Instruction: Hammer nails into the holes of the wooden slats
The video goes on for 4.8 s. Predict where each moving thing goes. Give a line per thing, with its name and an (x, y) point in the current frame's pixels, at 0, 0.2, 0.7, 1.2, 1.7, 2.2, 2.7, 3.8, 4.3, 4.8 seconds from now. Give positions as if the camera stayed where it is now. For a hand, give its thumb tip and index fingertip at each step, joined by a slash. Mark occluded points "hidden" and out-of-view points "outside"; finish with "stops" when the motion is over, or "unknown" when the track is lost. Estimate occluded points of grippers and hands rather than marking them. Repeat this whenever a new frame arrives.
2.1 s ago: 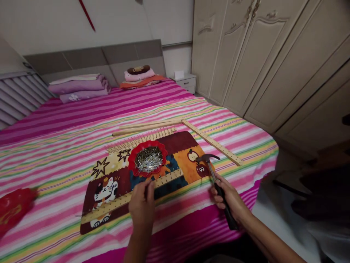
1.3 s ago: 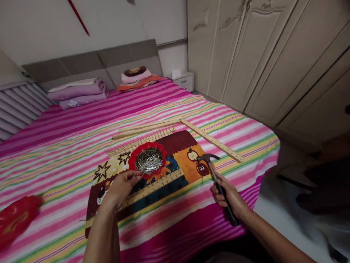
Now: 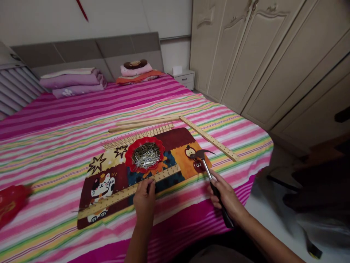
claw hammer with black grip: (212, 181) (196, 184) (171, 193) (209, 178) stops
metal nail: hidden hidden hidden hidden hidden hidden hidden (142, 164) (139, 181) (144, 182)
left hand: (153, 182)/(154, 181) (153, 182)/(154, 181) (152, 184)/(155, 184) (150, 183)/(150, 180) (142, 164)/(138, 166) (139, 162)/(137, 164) (141, 162)/(139, 164) (141, 164)/(142, 167) (138, 182)/(139, 186) (142, 186)/(143, 193)
right hand: (210, 178)/(207, 169) (198, 190)/(190, 176) (179, 202)/(165, 189) (206, 173)/(204, 166) stops

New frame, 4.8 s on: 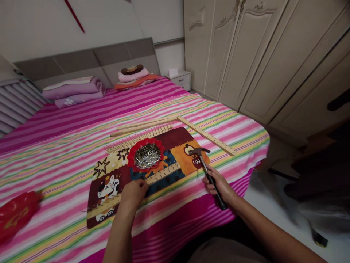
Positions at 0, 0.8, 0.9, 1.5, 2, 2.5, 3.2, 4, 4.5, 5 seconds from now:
claw hammer with black grip: (208, 173) (208, 173) (208, 173) (182, 186) (168, 193) (208, 174) stops
metal nail: hidden hidden hidden hidden hidden hidden hidden (142, 169) (141, 183) (144, 183)
left hand: (145, 185)/(146, 191) (150, 180)/(150, 183) (149, 180)/(151, 184) (151, 184)/(153, 184) (151, 184)/(154, 185) (148, 186)/(149, 182) (144, 165)/(146, 167) (141, 169)/(140, 168) (140, 183)/(137, 183) (143, 184)/(141, 183)
right hand: (207, 170)/(204, 164) (206, 171)/(203, 164) (207, 171)/(203, 164) (187, 194)/(178, 181) (176, 199)/(163, 188) (205, 171)/(204, 164) stops

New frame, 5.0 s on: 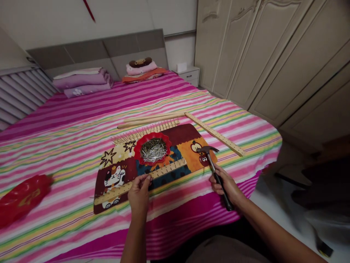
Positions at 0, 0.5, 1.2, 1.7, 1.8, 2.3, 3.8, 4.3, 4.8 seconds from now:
claw hammer with black grip: (214, 172) (208, 178) (170, 187) (215, 173) (215, 173) (215, 173) (214, 173) (214, 173) (206, 177)
left hand: (150, 176)/(147, 176) (152, 178)/(152, 177) (151, 181)/(153, 180) (145, 178)/(146, 176) (145, 169)/(145, 168) (151, 159)/(154, 162) (143, 181)/(142, 179) (144, 179)/(144, 177) (146, 181)/(148, 180)
right hand: (214, 170)/(211, 163) (208, 178)/(203, 167) (178, 195)/(165, 183) (213, 170)/(211, 162) (214, 171)/(212, 163) (213, 170)/(211, 163) (213, 171)/(210, 163) (213, 171)/(211, 163) (206, 179)/(200, 167)

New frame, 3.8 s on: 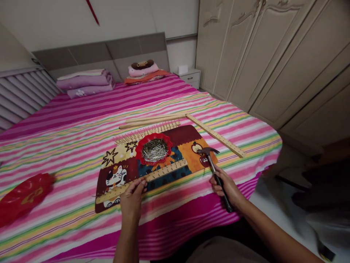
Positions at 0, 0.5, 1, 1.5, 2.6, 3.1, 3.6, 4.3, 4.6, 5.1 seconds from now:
claw hammer with black grip: (215, 174) (215, 174) (207, 177) (166, 186) (215, 177) stops
metal nail: hidden hidden hidden hidden hidden hidden (145, 164) (140, 189) (141, 188) (141, 181)
left hand: (145, 180)/(144, 178) (146, 178)/(145, 177) (147, 180)/(149, 180) (148, 181)/(151, 181) (147, 159)/(149, 160) (149, 158)/(152, 160) (146, 166)/(143, 166) (139, 193)/(137, 188) (140, 189)/(138, 186) (140, 182)/(138, 181)
right hand: (214, 172)/(211, 164) (214, 172)/(211, 164) (207, 179)/(201, 168) (171, 193)/(158, 179) (214, 173)/(212, 167) stops

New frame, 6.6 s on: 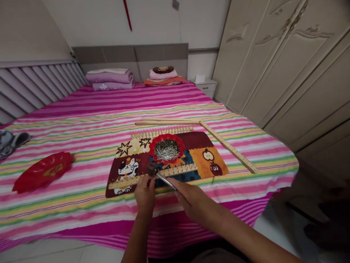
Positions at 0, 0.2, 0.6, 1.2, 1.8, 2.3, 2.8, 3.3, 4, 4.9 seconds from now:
claw hammer with black grip: (172, 186) (176, 184) (228, 182) (229, 186) (228, 185) (230, 187) (229, 187) (230, 187) (230, 187) (182, 189)
metal nail: hidden hidden hidden hidden (163, 153) (151, 170) (143, 197) (152, 194) (147, 174) (147, 177)
left hand: (153, 178)/(154, 179) (153, 178)/(154, 179) (150, 176)/(149, 175) (170, 155)/(172, 155) (165, 153)/(163, 155) (153, 175)/(149, 174) (142, 200)/(139, 201) (154, 200)/(151, 196) (147, 176)/(146, 177) (148, 179)/(150, 181)
right hand: (176, 193)/(163, 178) (184, 193)/(172, 178) (225, 179)/(224, 170) (228, 182)/(225, 176) (227, 182)/(225, 175) (227, 184)/(225, 176) (227, 184)/(226, 178) (227, 184)/(226, 177) (227, 184)/(226, 177) (188, 197)/(176, 182)

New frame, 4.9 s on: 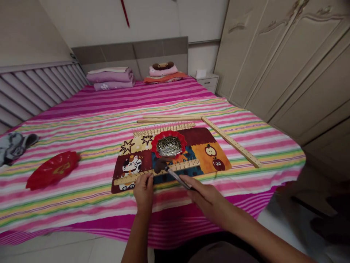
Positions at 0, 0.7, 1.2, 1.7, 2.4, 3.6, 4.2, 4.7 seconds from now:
claw hammer with black grip: (184, 183) (192, 178) (250, 187) (250, 188) (245, 188) (245, 188) (246, 189) (198, 178)
wooden slat with holes: (157, 172) (157, 172) (166, 170) (173, 168) (179, 166) stops
right hand: (190, 191)/(178, 177) (198, 187)/(189, 172) (249, 185)/(248, 175) (248, 183)/(248, 176) (243, 182)/(243, 179) (243, 184)/(244, 179) (244, 185)/(245, 175) (203, 186)/(193, 172)

